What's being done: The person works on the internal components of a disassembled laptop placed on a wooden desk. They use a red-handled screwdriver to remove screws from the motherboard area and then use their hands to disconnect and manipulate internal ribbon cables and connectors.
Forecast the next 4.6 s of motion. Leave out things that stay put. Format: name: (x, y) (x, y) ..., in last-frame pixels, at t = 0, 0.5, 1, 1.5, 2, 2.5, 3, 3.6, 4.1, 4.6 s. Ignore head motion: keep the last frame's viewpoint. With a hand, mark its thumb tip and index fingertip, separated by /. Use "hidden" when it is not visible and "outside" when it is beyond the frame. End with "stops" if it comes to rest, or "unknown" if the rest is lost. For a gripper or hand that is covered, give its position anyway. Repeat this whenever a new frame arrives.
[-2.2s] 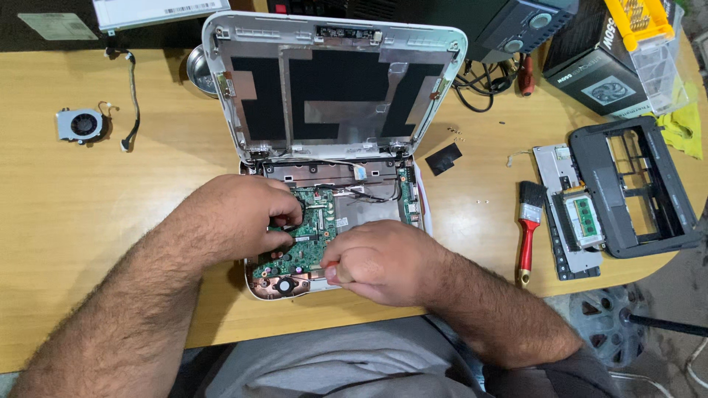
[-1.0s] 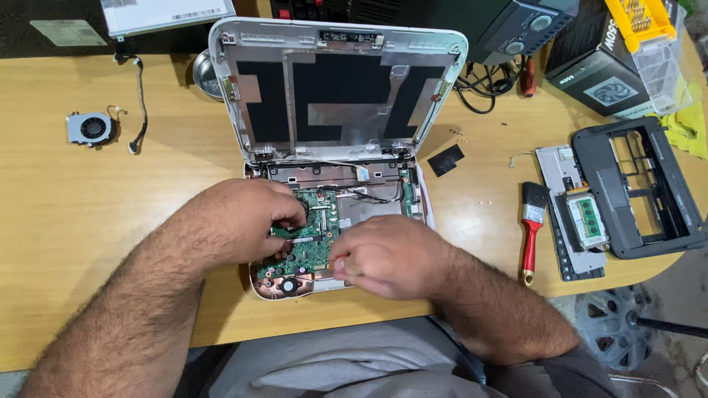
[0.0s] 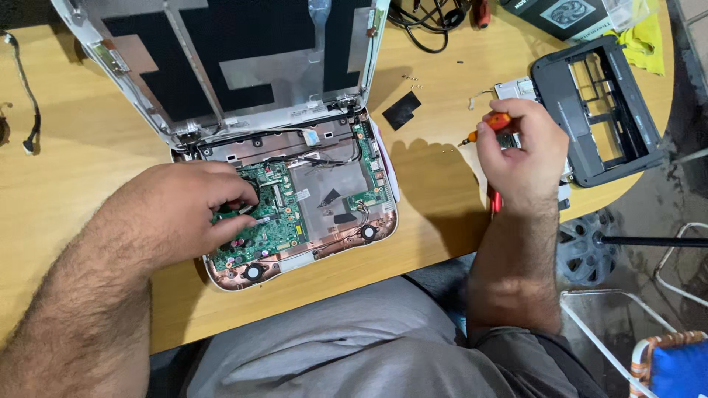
red and orange screwdriver: (491, 125) (493, 129) (325, 139) (337, 137) (334, 140) (330, 143) (327, 145) (322, 146) (322, 149) (316, 158)
left hand: (249, 225)/(253, 202) (264, 224)/(268, 202) (259, 198)/(255, 148) (260, 180)/(262, 149) (262, 179)/(259, 158) (259, 177)/(256, 164) (257, 176)/(255, 168) (261, 182)/(255, 166) (258, 181)/(250, 170) (253, 173)/(247, 162)
right hand: (486, 123)/(493, 108) (493, 119)/(512, 105) (339, 139)/(367, 118) (350, 136)/(380, 116) (347, 138)/(377, 118) (343, 141)/(374, 120) (338, 145)/(369, 125) (332, 144)/(362, 127) (333, 147)/(360, 129) (329, 158)/(356, 147)

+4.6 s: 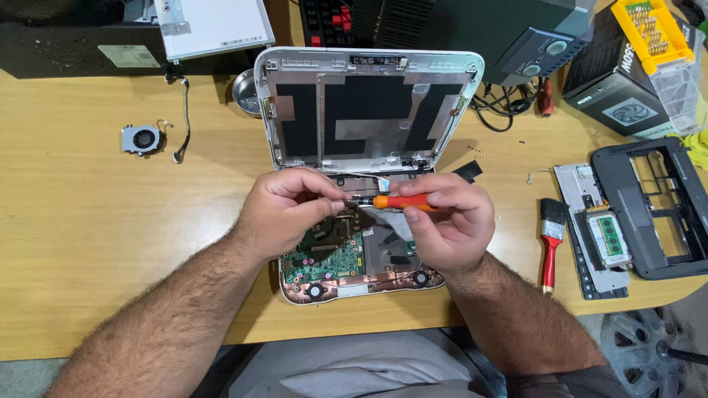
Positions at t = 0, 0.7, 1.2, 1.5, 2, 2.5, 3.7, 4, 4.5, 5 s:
red and orange screwdriver: (400, 202) (398, 204) (398, 206) (397, 208) (387, 218) (393, 215) (385, 220) (384, 222) (389, 228) (299, 286)
left hand: (342, 206)/(342, 197) (345, 209)/(344, 197) (344, 207)/(345, 190) (347, 209)/(351, 194) (344, 215)/(359, 211) (344, 209)/(356, 204) (351, 219)/(359, 215) (352, 222)/(361, 219) (327, 195)/(324, 183) (278, 237)/(277, 226)
right hand: (410, 204)/(435, 199) (405, 210)/(430, 207) (406, 214)/(432, 208) (403, 214)/(428, 211) (391, 225)/(407, 223) (403, 221)/(421, 219) (389, 227)/(399, 214) (385, 231)/(399, 217) (388, 237)/(413, 215) (301, 300)/(302, 284)

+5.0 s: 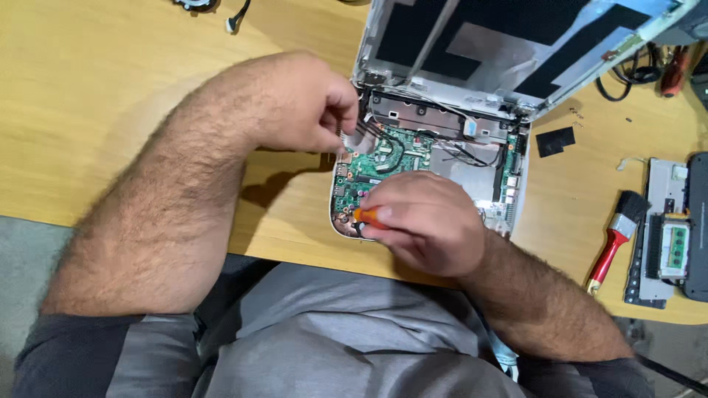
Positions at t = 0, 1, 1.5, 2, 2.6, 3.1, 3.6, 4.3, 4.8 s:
red and orange screwdriver: (370, 216) (350, 219) (359, 226) (355, 220) (355, 217) (362, 214) (352, 218) (347, 213) (348, 220)
left hand: (340, 151)/(340, 138) (332, 146)/(338, 153) (338, 149)/(339, 151) (339, 147)/(342, 152) (343, 152)/(335, 146) (343, 154)/(334, 147) (344, 153)/(333, 145) (344, 152)/(335, 147) (345, 152)/(337, 148)
right hand: (365, 232)/(379, 214) (360, 241)/(355, 227) (330, 256)/(355, 239) (342, 233)/(349, 234) (341, 234)/(351, 224) (349, 231)/(349, 222) (343, 224)/(345, 220) (350, 224)/(348, 219) (350, 233)/(347, 230)

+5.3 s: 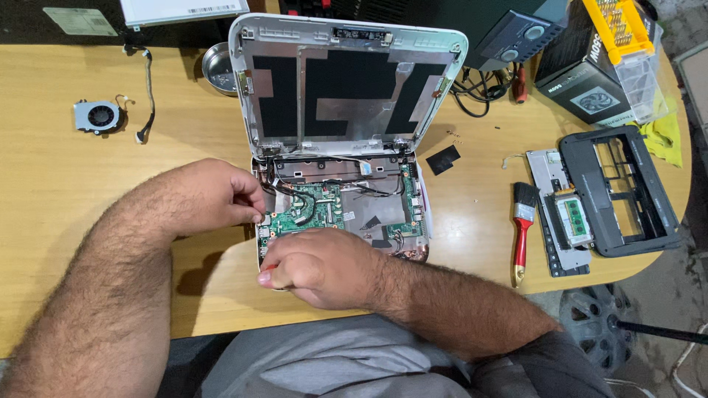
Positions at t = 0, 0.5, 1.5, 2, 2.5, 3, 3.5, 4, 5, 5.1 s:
red and orange screwdriver: (272, 272) (273, 272) (512, 195) (510, 194) (394, 165) (378, 168) (367, 171) (359, 182) (350, 201) (351, 199)
left hand: (261, 219)/(256, 216) (263, 219)/(256, 217) (255, 226)/(259, 221) (258, 230)/(258, 223) (295, 213)/(303, 182) (308, 200)/(310, 180) (305, 190)/(308, 182) (302, 197)/(302, 193) (302, 207)/(306, 204) (300, 206)/(304, 200)
right hand: (274, 282)/(271, 280) (273, 284)/(273, 280) (508, 192)/(527, 182) (504, 191)/(524, 180) (398, 169)/(429, 146) (388, 165)/(412, 145) (373, 168)/(400, 150) (360, 183)/(389, 166) (347, 207)/(364, 193) (348, 207)/(369, 192)

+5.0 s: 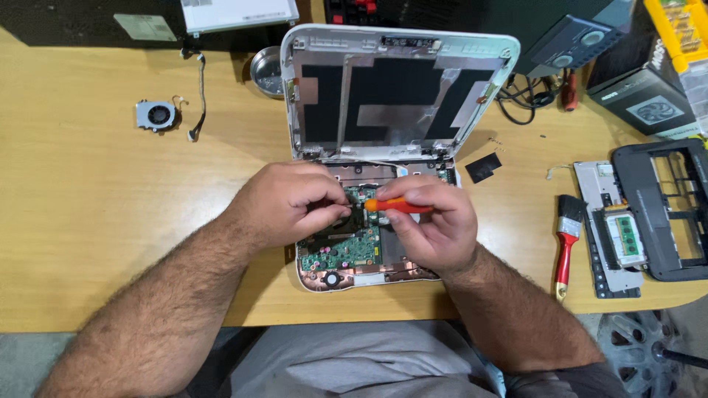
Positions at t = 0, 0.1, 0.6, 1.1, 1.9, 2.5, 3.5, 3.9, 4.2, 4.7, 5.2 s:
red and orange screwdriver: (394, 205) (395, 203) (359, 193) (370, 186) (377, 176) (378, 174) (356, 176) (348, 176) stops
black laptop cable bundle: hidden hidden (333, 200) (343, 203) (327, 215) (345, 200) (319, 227) stops
left hand: (344, 208)/(348, 206) (341, 207)/(346, 201) (286, 193)/(292, 187) (315, 203)/(327, 185) (300, 207)/(311, 200) (310, 196)/(307, 188) (307, 211)/(316, 202) (302, 208)/(303, 203) (309, 210)/(308, 205) stops
right hand: (390, 210)/(410, 197) (391, 211)/(414, 196) (354, 204)/(364, 162) (366, 193)/(380, 167) (373, 181)/(396, 157) (374, 180)/(399, 155) (352, 181)/(363, 158) (345, 180)/(352, 158) stops

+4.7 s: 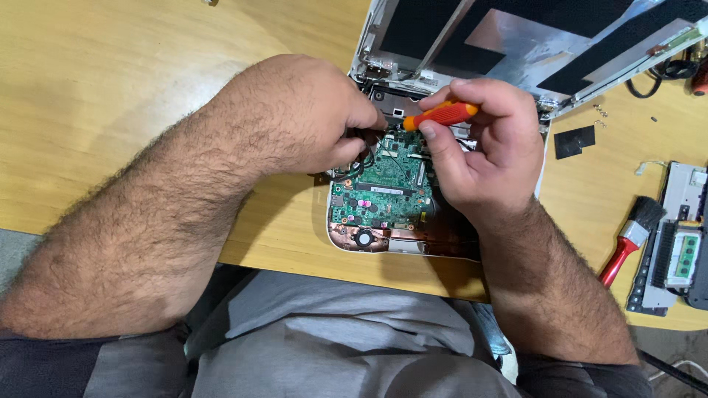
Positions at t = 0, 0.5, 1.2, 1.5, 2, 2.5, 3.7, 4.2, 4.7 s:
red and orange screwdriver: (438, 116) (435, 117) (432, 116) (433, 117) (424, 118) (414, 125) (417, 117) (427, 109) (418, 113)
right hand: (431, 121)/(462, 89) (426, 121)/(456, 91) (422, 121)/(449, 93) (424, 122)/(451, 94) (408, 123)/(440, 92) (415, 128)/(425, 111) (405, 122)/(416, 119) (407, 117)/(432, 108) (398, 120)/(420, 116)

